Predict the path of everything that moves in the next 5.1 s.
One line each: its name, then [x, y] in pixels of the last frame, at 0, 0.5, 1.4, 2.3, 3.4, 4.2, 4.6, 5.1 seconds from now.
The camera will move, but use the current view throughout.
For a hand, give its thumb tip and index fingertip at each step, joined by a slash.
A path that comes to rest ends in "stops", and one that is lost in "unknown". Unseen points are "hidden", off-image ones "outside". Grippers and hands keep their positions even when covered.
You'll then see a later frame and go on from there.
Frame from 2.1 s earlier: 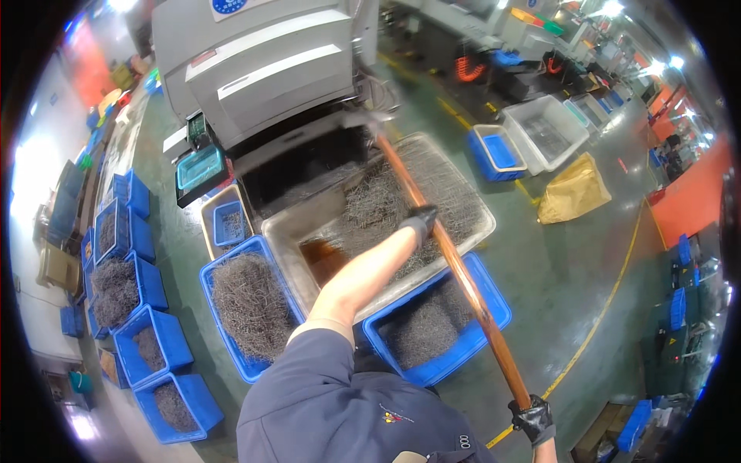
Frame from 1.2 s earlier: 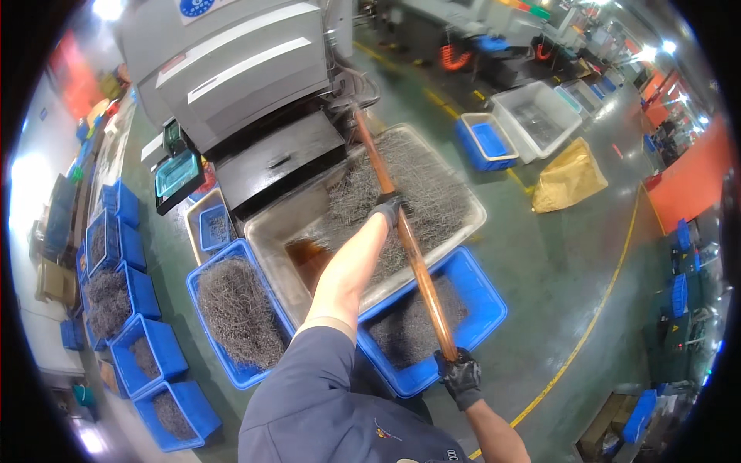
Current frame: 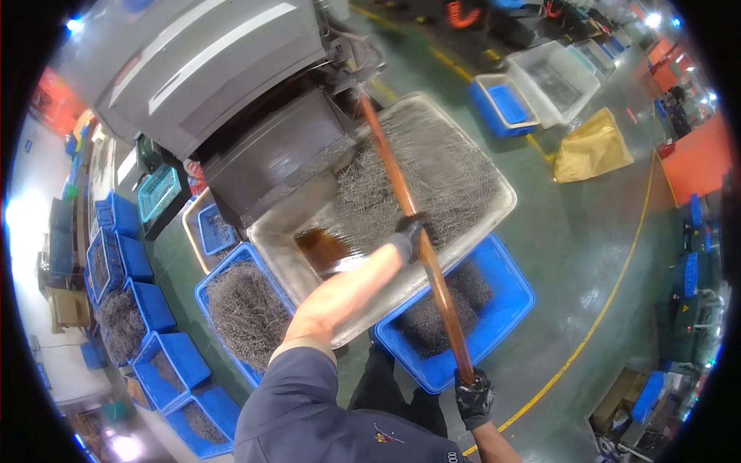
wooden-handled shovel: [413, 222] [446, 324] [507, 359] [547, 261] [509, 159] [480, 137] [498, 132] [516, 127]
left hand: [428, 214]/[428, 219] [483, 362]/[486, 361] [487, 331]/[491, 334] [512, 259]/[514, 257] [470, 172]/[474, 170] [444, 150]/[447, 148] [458, 139]/[459, 140] [492, 132]/[495, 133]
right hand: [463, 376]/[470, 373] [517, 450]/[522, 447] [584, 390]/[589, 384] [622, 250]/[622, 243] [587, 101]/[577, 91] [565, 86]/[556, 79] [588, 77]/[578, 68] [566, 66]/[561, 63]

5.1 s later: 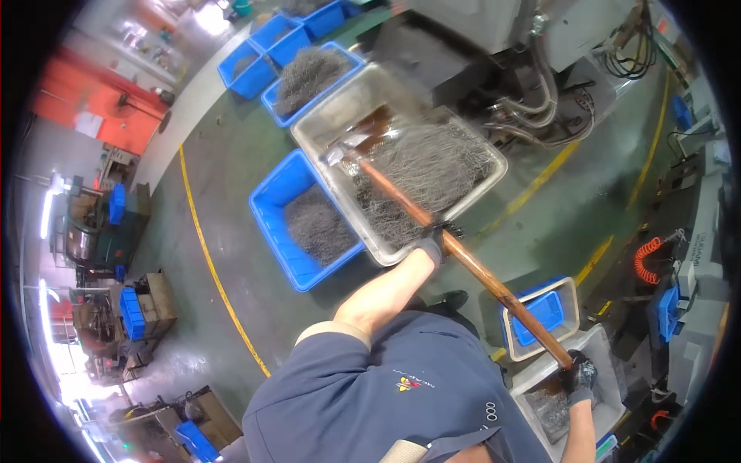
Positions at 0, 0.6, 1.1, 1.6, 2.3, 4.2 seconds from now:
wooden-handled shovel: [449, 243] [589, 186] [554, 133] [497, 109] [476, 118] [387, 134]
left hand: [444, 215]/[445, 221] [558, 170]/[565, 173] [513, 142]/[518, 149] [440, 218]/[446, 216] [452, 290]/[451, 292] [318, 383]/[314, 374]
right hand: [565, 366]/[570, 359] [662, 269]/[667, 257] [608, 208]/[611, 202] [540, 158]/[541, 155] [534, 153]/[534, 149] [294, 233]/[295, 232]

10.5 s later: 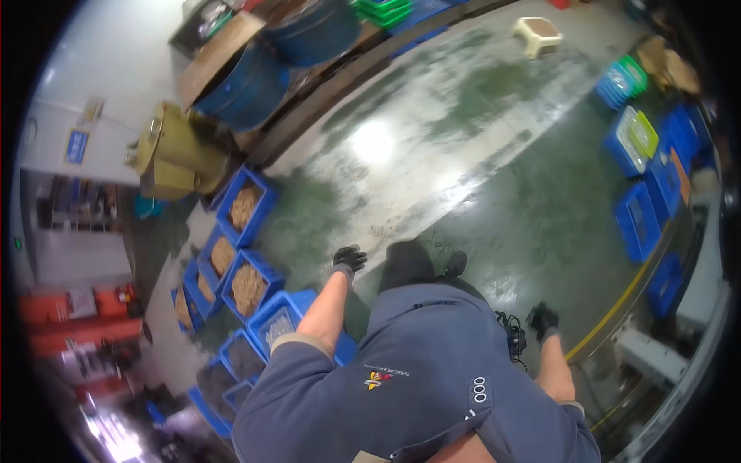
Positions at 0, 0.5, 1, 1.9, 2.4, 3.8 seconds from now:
metal hand tool with long thin rod: hidden hidden hidden [345, 14] outside outside
left hand: [356, 246]/[363, 246] [354, 177]/[360, 180] [344, 53]/[344, 56] [351, 13]/[352, 14] outside outside
right hand: [542, 304]/[537, 310] [540, 230]/[543, 232] [529, 120]/[528, 129] [493, 134]/[482, 137] [534, 136]/[525, 141] [640, 76]/[638, 80]

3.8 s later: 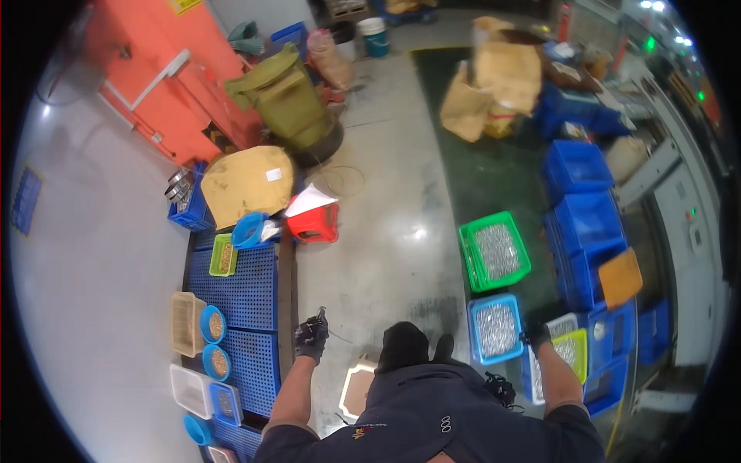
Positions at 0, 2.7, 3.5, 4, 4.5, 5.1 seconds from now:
metal hand tool with long thin rod: [324, 326] outside outside outside [321, 4] [288, 16]
left hand: [330, 310]/[333, 325] outside outside outside [322, 4]/[323, 4] [288, 16]/[291, 15]
right hand: [529, 329]/[528, 330] [466, 32]/[463, 34] outside [399, 10]/[400, 10] [357, 11]/[357, 10] [333, 16]/[334, 16]

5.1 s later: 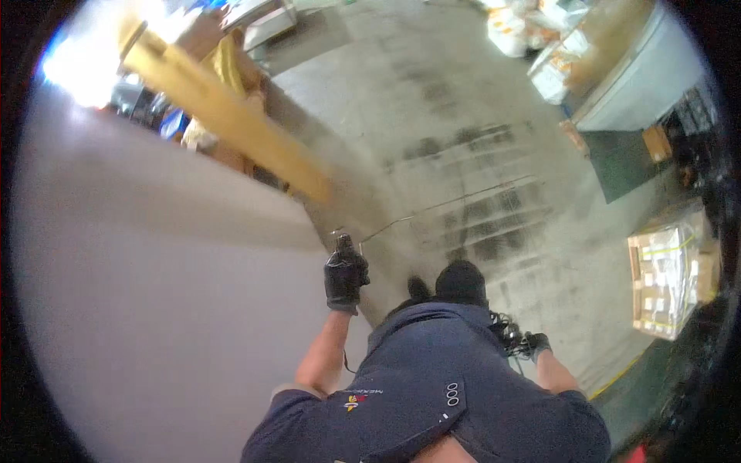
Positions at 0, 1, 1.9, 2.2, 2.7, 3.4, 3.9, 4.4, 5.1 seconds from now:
metal hand tool with long thin rod: [359, 243] [305, 79] [277, 29] [274, 20] [265, 33] [271, 19] [283, 14] [294, 21] [287, 16]
left hand: [355, 248]/[362, 263] [303, 81]/[298, 84] [272, 27]/[273, 31] [268, 19]/[269, 22] [261, 33]/[267, 35] [259, 14]/[267, 11] [276, 9]/[279, 10] [369, 45]/[371, 52] [389, 50]/[379, 57]
right hand: [528, 331]/[523, 337] [464, 92]/[462, 99] [411, 41]/[411, 42] [397, 29]/[397, 30] [395, 32]/[396, 34] [281, 22]/[287, 24] [286, 18]/[287, 19] [301, 19]/[301, 20] [286, 11]/[287, 12]

